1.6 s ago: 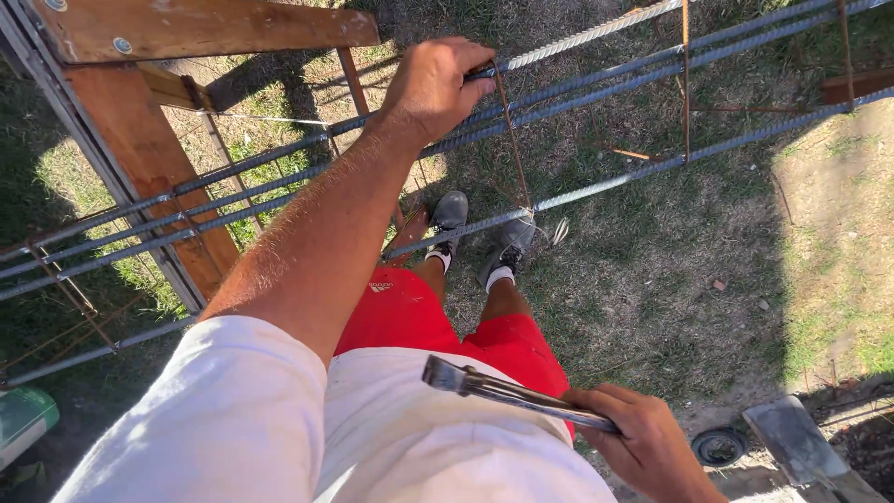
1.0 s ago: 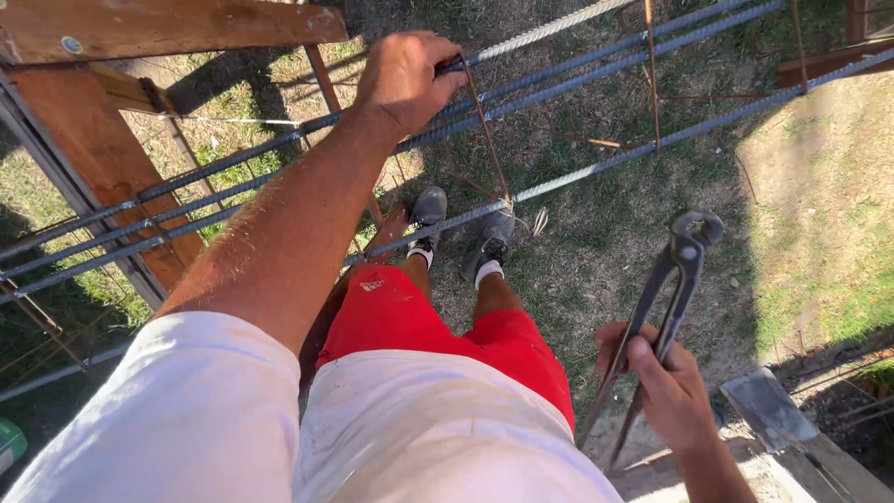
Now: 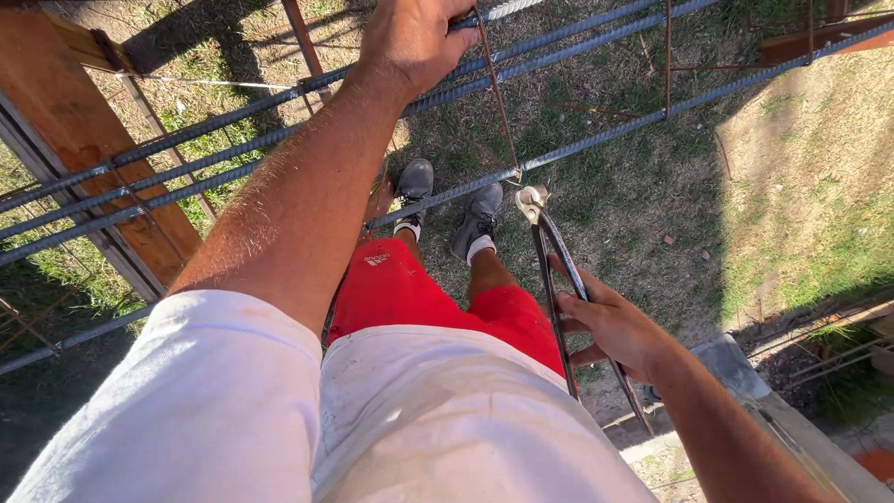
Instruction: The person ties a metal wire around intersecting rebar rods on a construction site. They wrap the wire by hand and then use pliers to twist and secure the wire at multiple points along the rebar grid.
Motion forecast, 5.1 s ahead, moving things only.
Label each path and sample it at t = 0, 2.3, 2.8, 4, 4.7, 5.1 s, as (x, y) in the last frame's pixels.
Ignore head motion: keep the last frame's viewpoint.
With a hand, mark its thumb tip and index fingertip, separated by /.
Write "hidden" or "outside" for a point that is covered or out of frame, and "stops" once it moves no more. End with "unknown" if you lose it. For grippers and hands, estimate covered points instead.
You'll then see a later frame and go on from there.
steel pliers: (564, 286) (552, 277) (547, 268) (562, 276) (558, 265) (569, 272)
coil of tie wire: (539, 197) hidden hidden (502, 184) (587, 197) (559, 226)
left hand: (478, 39)/(471, 2) (478, 100)/(471, 91) (625, 393)/(612, 398) (665, 442)/(635, 410) (630, 433)/(621, 397) (692, 441)/(651, 411)
right hand: (561, 296)/(548, 261) (541, 280)/(543, 307) (536, 272)/(541, 298) (528, 242)/(533, 267) (528, 243)/(530, 255) (526, 233)/(524, 243)

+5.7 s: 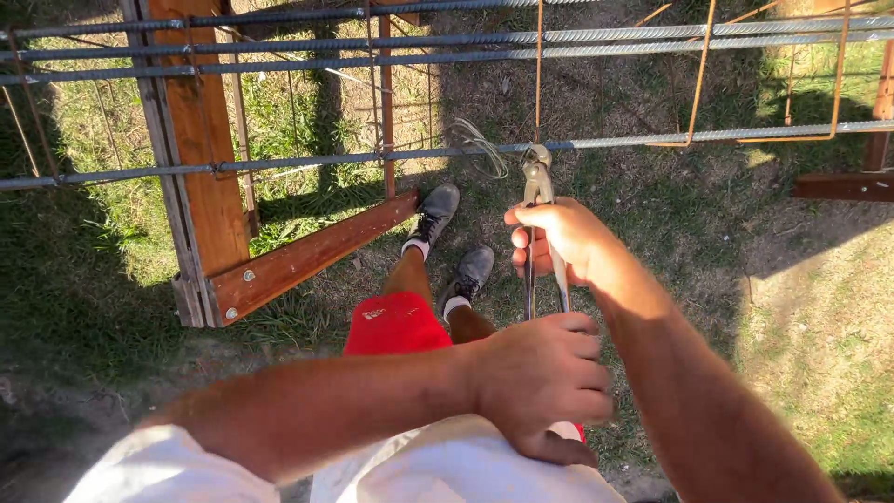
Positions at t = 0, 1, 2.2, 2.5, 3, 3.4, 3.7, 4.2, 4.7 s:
steel pliers: (542, 240) (556, 248) (574, 266) (584, 228) (709, 139) (685, 301) (667, 431) stops
coil of tie wire: (482, 148) hidden (533, 339) (471, 193) outside outside outside (827, 50) (481, 315)
left hand: (601, 460)/(590, 412) (616, 488)/(650, 413) (548, 400)/(556, 357) (462, 239)/(472, 217) outside outside outside outside (441, 292)/(467, 175)
right hand: (517, 212)/(507, 222) (528, 204)/(511, 206) (575, 366)/(573, 322) (573, 245)/(566, 226) outside unknown

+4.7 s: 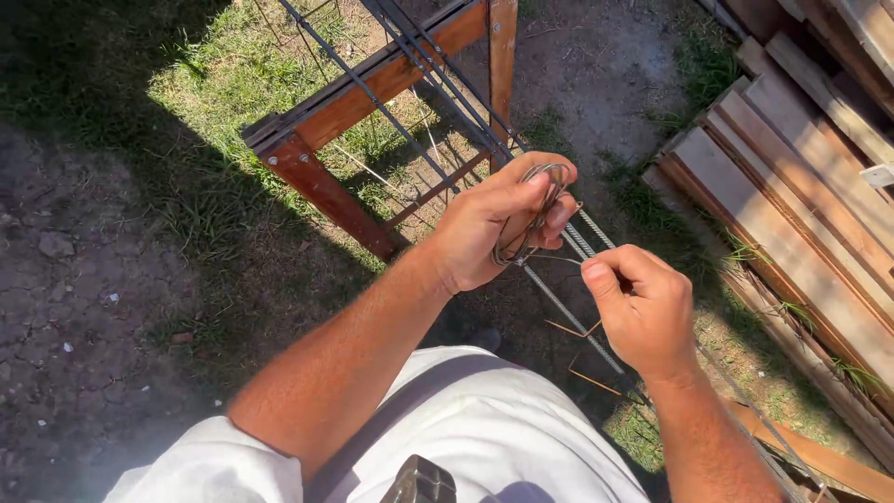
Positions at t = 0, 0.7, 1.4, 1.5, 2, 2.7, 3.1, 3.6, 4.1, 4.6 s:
coil of tie wire: (528, 212) (420, 132) hidden hidden hidden hidden hidden hidden hidden hidden
left hand: (546, 178)/(573, 167) (455, 121)/(431, 106) (589, 254)/(577, 256) (592, 253)/(572, 257) (562, 205)/(563, 189) (579, 216)/(570, 197) (575, 203)/(571, 193) (575, 203)/(574, 189) (570, 233)/(565, 224) (569, 231)/(564, 226)
right hand: (594, 257)/(587, 268) (486, 288)/(489, 302) (598, 265)/(613, 274) (598, 249)/(591, 267) (576, 228)/(577, 197) (574, 225)/(576, 209) (574, 224)/(576, 208) (575, 226)/(577, 212) (581, 227)/(576, 207) (581, 219)/(577, 204)

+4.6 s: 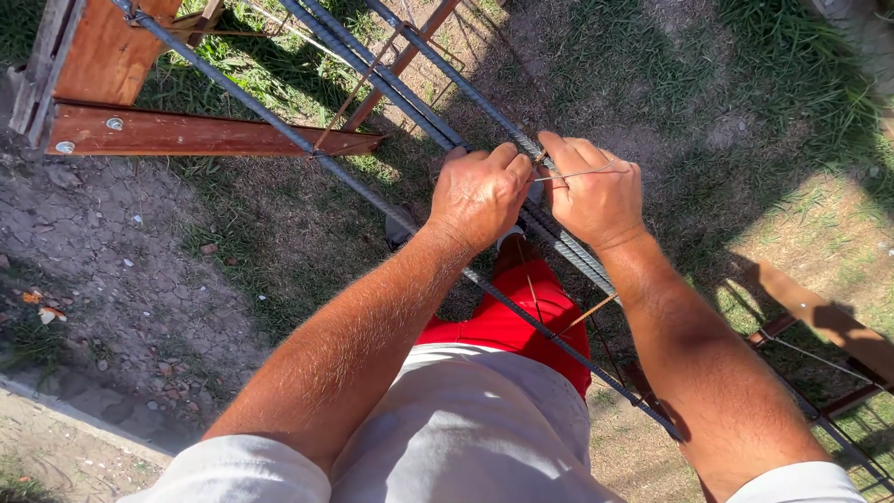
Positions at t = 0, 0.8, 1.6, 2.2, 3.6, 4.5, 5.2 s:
coil of tie wire: hidden hidden hidden hidden (414, 294) hidden (368, 226)
left hand: (528, 184)/(518, 177) (521, 175)/(517, 170) (523, 183)/(516, 182) (525, 184)/(519, 183) (478, 229)/(479, 194) (518, 179)/(524, 164) (388, 206)/(403, 197)

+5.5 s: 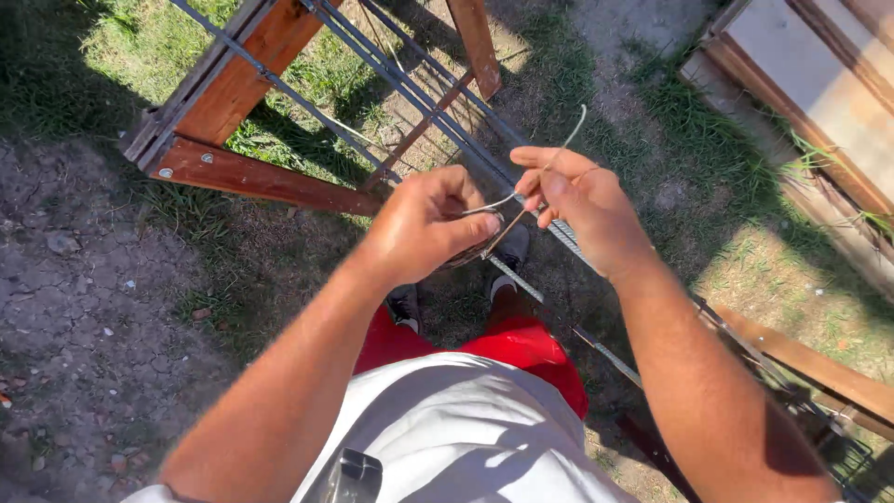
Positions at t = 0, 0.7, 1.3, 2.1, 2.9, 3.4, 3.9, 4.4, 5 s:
coil of tie wire: (468, 240) (353, 440) outside outside outside (199, 226) (361, 285) (476, 258) (489, 201)
left hand: (491, 223)/(482, 216) (322, 451)/(405, 402) outside/(392, 465) outside outside outside (475, 274)/(474, 271) (479, 258)/(485, 248) (497, 204)/(494, 178)
right hand: (543, 174)/(526, 160) (407, 423)/(409, 396) outside outside (438, 462)/(440, 456) (383, 298)/(395, 331) (506, 248)/(512, 259) (560, 153)/(554, 202) (545, 160)/(561, 195)

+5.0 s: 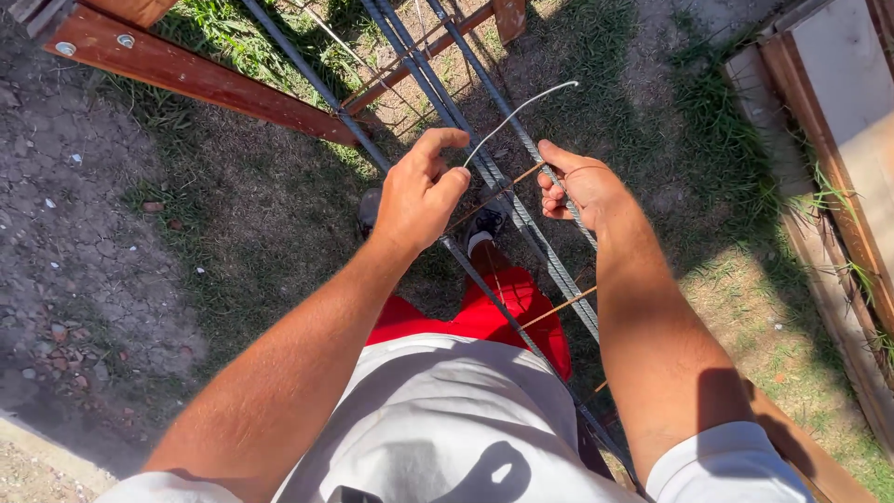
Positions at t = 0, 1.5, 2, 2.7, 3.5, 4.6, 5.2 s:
coil of tie wire: (454, 175) (413, 197) (413, 203) (410, 197) (377, 307) hidden (524, 129)
left hand: (461, 181)/(467, 148) (522, 174)/(522, 163) (523, 182)/(517, 171) (519, 184)/(513, 177) (451, 194)/(467, 184) (483, 178)/(474, 180) (526, 139)/(544, 108)
right hand: (538, 138)/(545, 183) (540, 171)/(549, 130) (540, 174)/(548, 145) (539, 174)/(545, 149) (536, 171)/(544, 152) stops

